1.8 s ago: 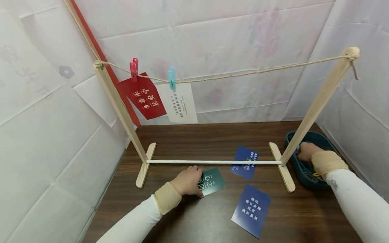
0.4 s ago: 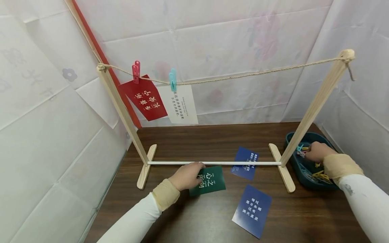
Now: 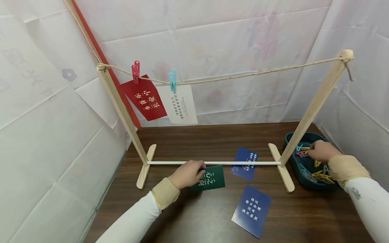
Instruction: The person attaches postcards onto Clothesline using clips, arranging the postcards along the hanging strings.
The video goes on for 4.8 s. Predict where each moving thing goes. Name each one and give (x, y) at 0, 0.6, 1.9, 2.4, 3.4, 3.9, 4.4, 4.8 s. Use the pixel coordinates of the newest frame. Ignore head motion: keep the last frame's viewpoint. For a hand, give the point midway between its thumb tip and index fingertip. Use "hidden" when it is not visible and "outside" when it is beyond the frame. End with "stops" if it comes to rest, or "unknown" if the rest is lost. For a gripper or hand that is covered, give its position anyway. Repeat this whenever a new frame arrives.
dark green postcard: (207, 178) (214, 165) (213, 139) (212, 131) (211, 119) (211, 115) (212, 112) (212, 111)
gray clothespin: hidden hidden (317, 141) (314, 139) (310, 133) (300, 128) (288, 122) (282, 116)
left hand: (200, 172) (202, 164) (198, 142) (196, 135) (194, 123) (195, 119) (196, 116) (196, 115)

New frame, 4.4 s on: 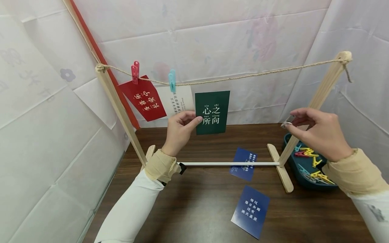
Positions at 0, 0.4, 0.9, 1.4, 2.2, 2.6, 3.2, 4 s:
gray clothespin: (288, 122) (282, 116) (274, 111) (263, 102) (242, 87) (230, 85) (219, 80) hidden
right hand: (286, 123) (281, 117) (272, 111) (262, 102) (241, 86) (229, 83) (220, 77) unknown

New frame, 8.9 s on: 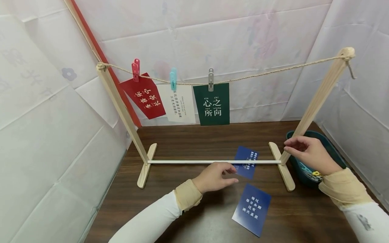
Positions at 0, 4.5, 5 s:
navy blue postcard with four lines of text: (252, 210) (239, 200) (237, 194)
left hand: (233, 178) (234, 200) (233, 187)

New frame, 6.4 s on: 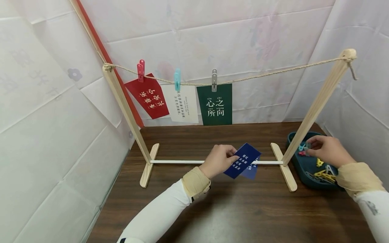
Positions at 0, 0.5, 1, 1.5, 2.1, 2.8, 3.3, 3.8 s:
navy blue postcard with four lines of text: (242, 161) (245, 153) (247, 148) (248, 139) (251, 133) (251, 124) (252, 120) (254, 116)
light blue clothespin: (307, 146) (309, 144) (309, 142) (312, 139) (310, 132) (305, 120) (301, 109) (297, 99)
left hand: (233, 158) (235, 151) (235, 146) (235, 138) (238, 132) (238, 125) (239, 120) (239, 116)
right hand: (304, 148) (305, 144) (308, 140) (312, 136) (310, 130) (306, 120) (303, 108) (300, 98)

